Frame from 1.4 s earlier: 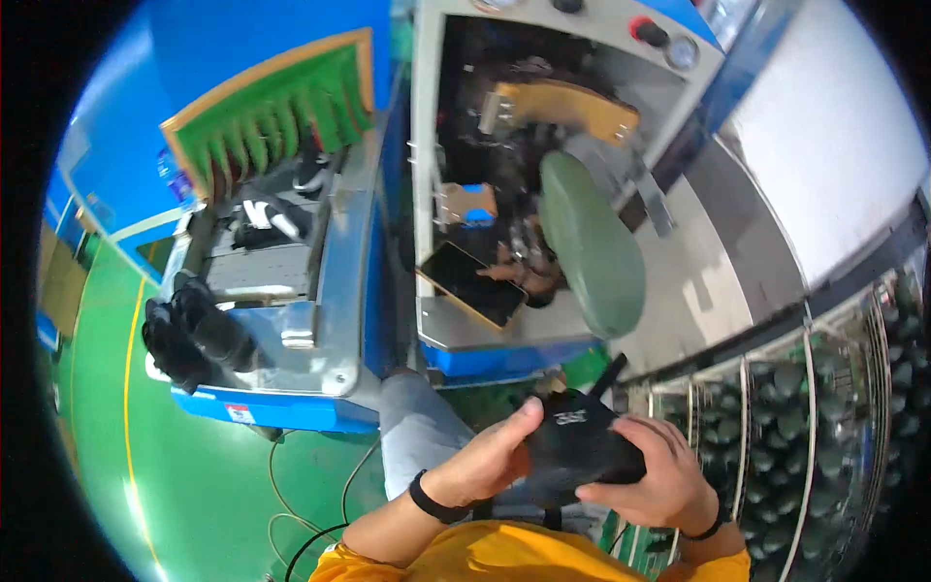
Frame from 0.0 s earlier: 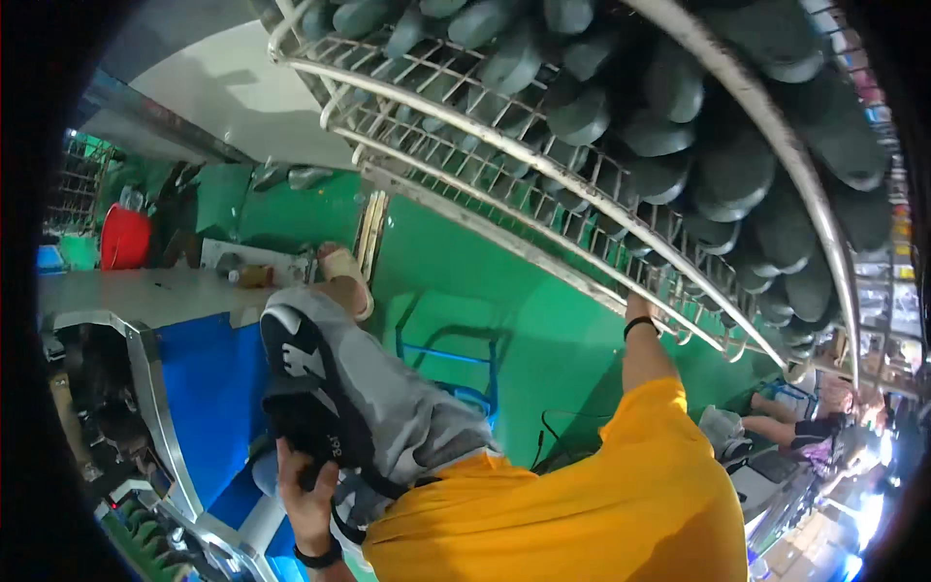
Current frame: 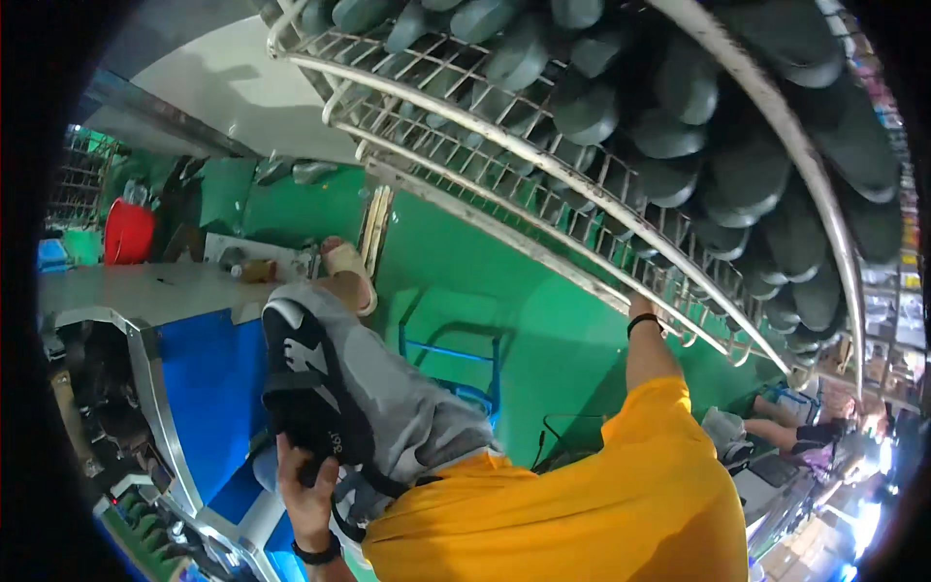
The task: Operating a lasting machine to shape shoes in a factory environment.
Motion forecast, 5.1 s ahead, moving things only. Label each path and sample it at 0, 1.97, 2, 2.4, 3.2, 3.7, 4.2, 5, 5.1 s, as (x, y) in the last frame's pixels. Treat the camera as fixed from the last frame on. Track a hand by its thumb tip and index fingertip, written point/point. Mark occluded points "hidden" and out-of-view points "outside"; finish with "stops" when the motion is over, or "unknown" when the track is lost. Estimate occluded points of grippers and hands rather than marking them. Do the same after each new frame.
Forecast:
black sneaker with white stripes: (305, 387) (232, 577) stops
black sneaker with white stripes: hidden (158, 569) hidden hidden (247, 524) (255, 510) (143, 490) (84, 416) (83, 411)
green shoe last: hidden hidden hidden hidden hidden (231, 489) (149, 495) (113, 495) (109, 494)
left hand: (330, 468)/(319, 466) (166, 551)/(162, 541) (163, 557)/(157, 547) outside (287, 508)/(276, 504) (292, 552)/(305, 555) (207, 528)/(192, 516) (138, 452)/(132, 420) (146, 453)/(140, 420)
right hand: (628, 286)/(643, 281) (323, 342)/(317, 317) (314, 349)/(307, 324) outside/(140, 520) (291, 534)/(211, 504) (250, 494)/(231, 444) (136, 522)/(93, 439) unknown

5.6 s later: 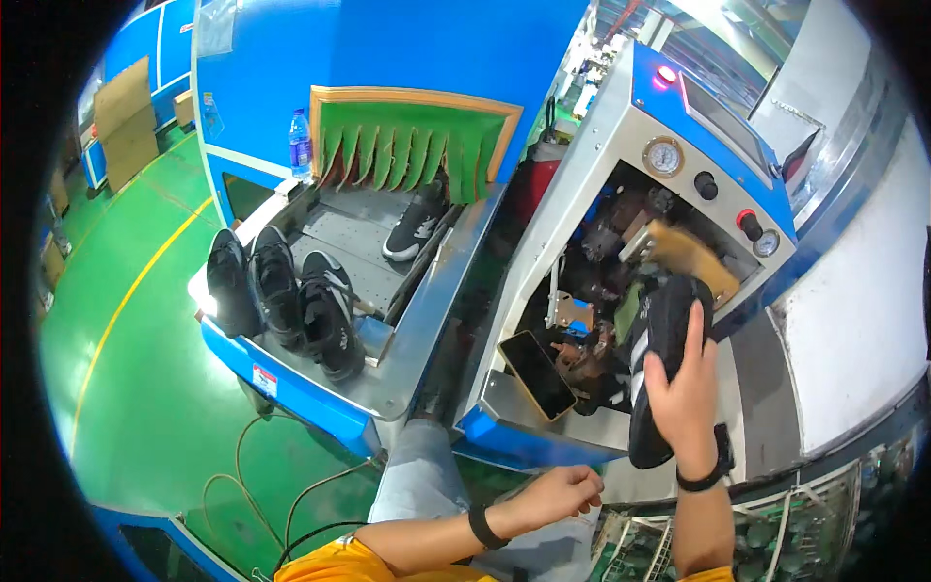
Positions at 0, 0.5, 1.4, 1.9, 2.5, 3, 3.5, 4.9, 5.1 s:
black sneaker with white stripes: (665, 367) (563, 544) (514, 529) (534, 547) (524, 541) (428, 520) (323, 509) hidden hidden
green shoe last: (630, 313) (649, 374) outside outside hidden hidden hidden hidden hidden
left hand: (600, 483)/(602, 492) (564, 505)/(571, 510) (490, 533)/(485, 523) (522, 555)/(523, 542) (506, 559)/(503, 543) (404, 539)/(402, 511) (315, 519)/(316, 497) unknown
right hand: (656, 363)/(704, 307) (611, 567)/(655, 504) outside outside outside (580, 517)/(584, 506) (333, 376)/(341, 336) (480, 512)/(479, 497) (476, 516)/(475, 502)

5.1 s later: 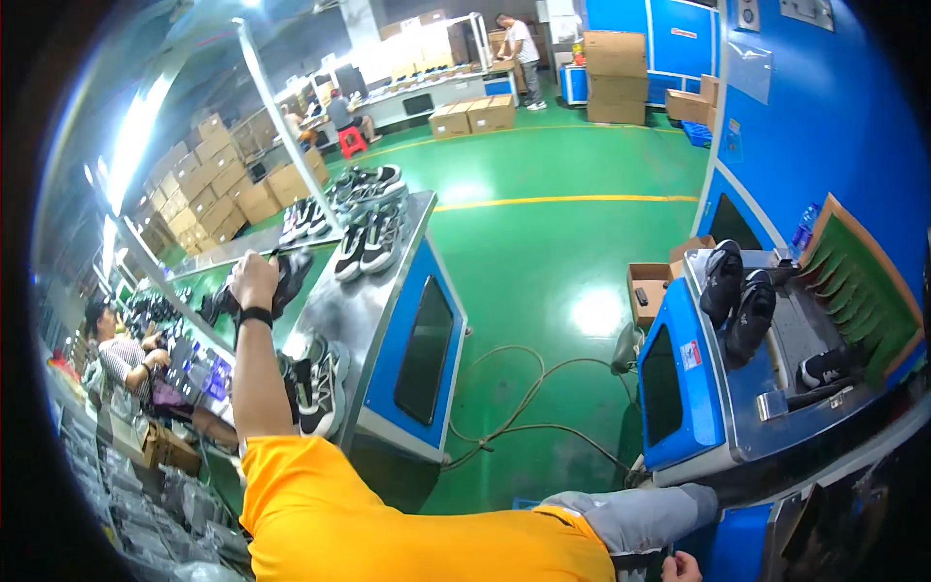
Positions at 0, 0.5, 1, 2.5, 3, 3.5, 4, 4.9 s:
black sneaker with white stripes: (829, 365) (829, 365) (837, 359) outside hidden hidden hidden outside
left hand: (276, 258)/(262, 256) (763, 343)/(770, 325) (829, 376)/(828, 347) outside outside outside outside outside
right hand: (672, 558)/(680, 552) outside outside unknown

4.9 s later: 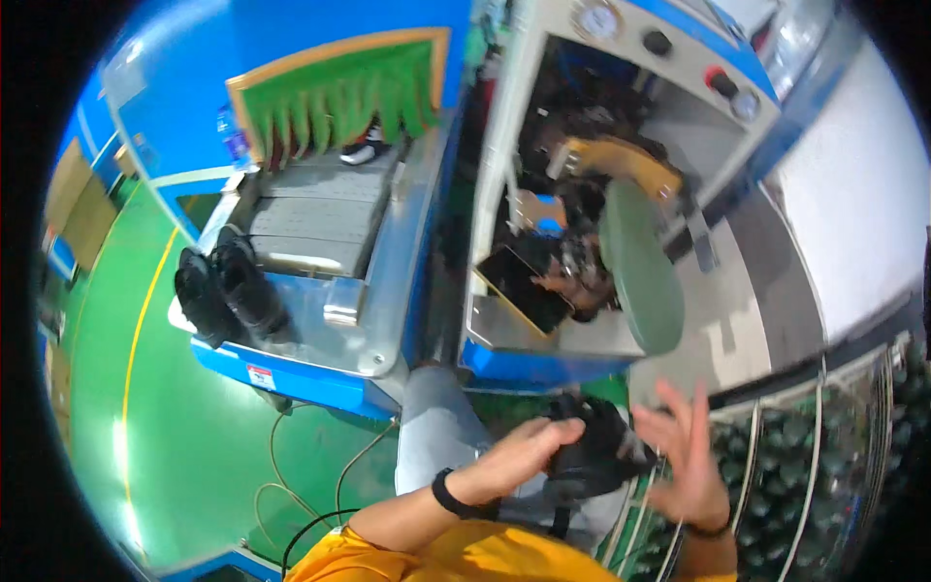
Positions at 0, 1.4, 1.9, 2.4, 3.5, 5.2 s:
black sneaker with white stripes: (589, 448) (592, 455) (607, 462) (561, 500) (278, 289) (278, 289)
green shoe last: (642, 266) outside hidden hidden hidden hidden
left hand: (570, 427)/(583, 442) (583, 499)/(589, 466) (604, 503)/(607, 482) (542, 526)/(546, 493) (268, 342)/(237, 333) (292, 182)/(281, 184)
right hand: (649, 481)/(671, 391) outside outside (599, 564)/(595, 563) (595, 441)/(590, 432) (601, 451)/(599, 447)

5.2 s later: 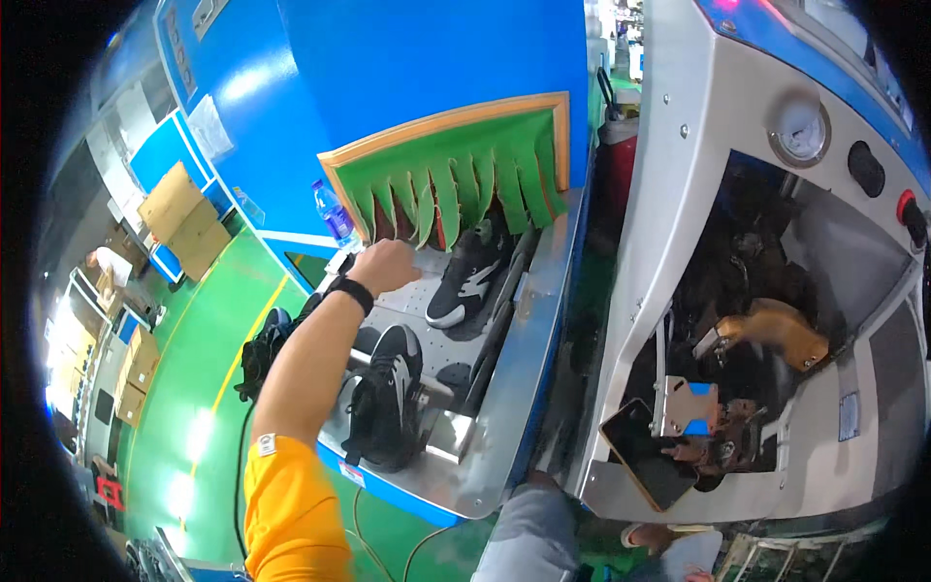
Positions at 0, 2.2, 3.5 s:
black sneaker with white stripes: hidden outside (796, 528)
left hand: (414, 271)/(402, 271) outside/(610, 573) outside
right hand: outside/(689, 577) outside (797, 547)/(851, 453)

